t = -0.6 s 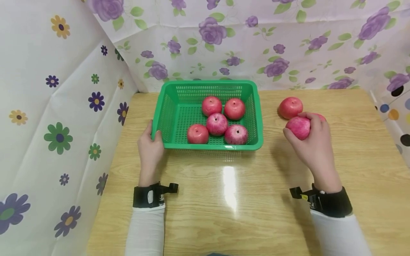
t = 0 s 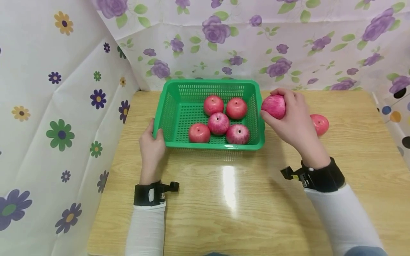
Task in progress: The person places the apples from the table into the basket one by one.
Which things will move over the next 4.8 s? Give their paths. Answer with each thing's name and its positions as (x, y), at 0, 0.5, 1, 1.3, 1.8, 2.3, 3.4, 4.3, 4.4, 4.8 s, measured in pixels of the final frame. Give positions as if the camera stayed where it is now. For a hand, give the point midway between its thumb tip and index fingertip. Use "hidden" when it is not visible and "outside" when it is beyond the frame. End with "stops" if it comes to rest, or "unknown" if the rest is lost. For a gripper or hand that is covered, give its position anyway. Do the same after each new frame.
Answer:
pink streaked apple: (274, 107) (242, 101) (214, 102) (206, 101) (192, 103) (190, 107) (190, 114) (192, 114) (192, 114) (196, 115)
right hand: (263, 104) (232, 99) (206, 101) (197, 101) (183, 103) (181, 108) (185, 115) (185, 113) (185, 113) (193, 113)

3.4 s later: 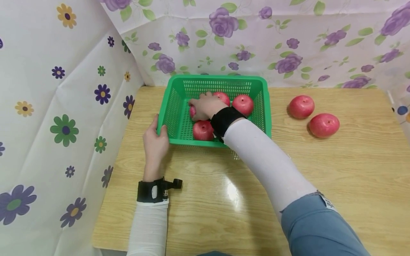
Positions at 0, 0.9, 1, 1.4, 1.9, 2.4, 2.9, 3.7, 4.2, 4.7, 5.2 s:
right hand: (189, 111) (190, 110) (190, 110) (198, 110) (227, 111) (268, 113) (307, 107) (310, 123) stops

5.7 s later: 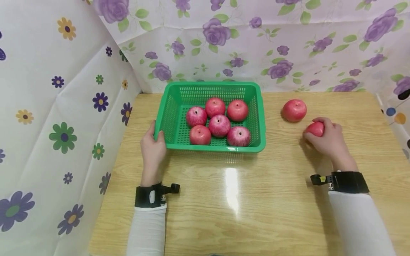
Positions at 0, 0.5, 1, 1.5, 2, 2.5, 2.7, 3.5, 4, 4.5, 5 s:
red apple: (316, 130) (318, 113) (248, 96) (203, 95) (185, 96) (180, 101) (179, 103) (183, 106) stops
right hand: (304, 126) (305, 109) (239, 94) (195, 96) (178, 99) (173, 101) (175, 101) (172, 105) (175, 104) (196, 96) (261, 86)

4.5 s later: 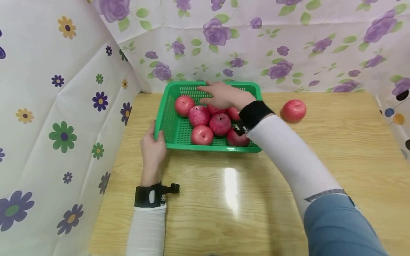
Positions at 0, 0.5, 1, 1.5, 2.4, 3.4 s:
right hand: (196, 96) (261, 86) (277, 104) (279, 109) (278, 108) unknown

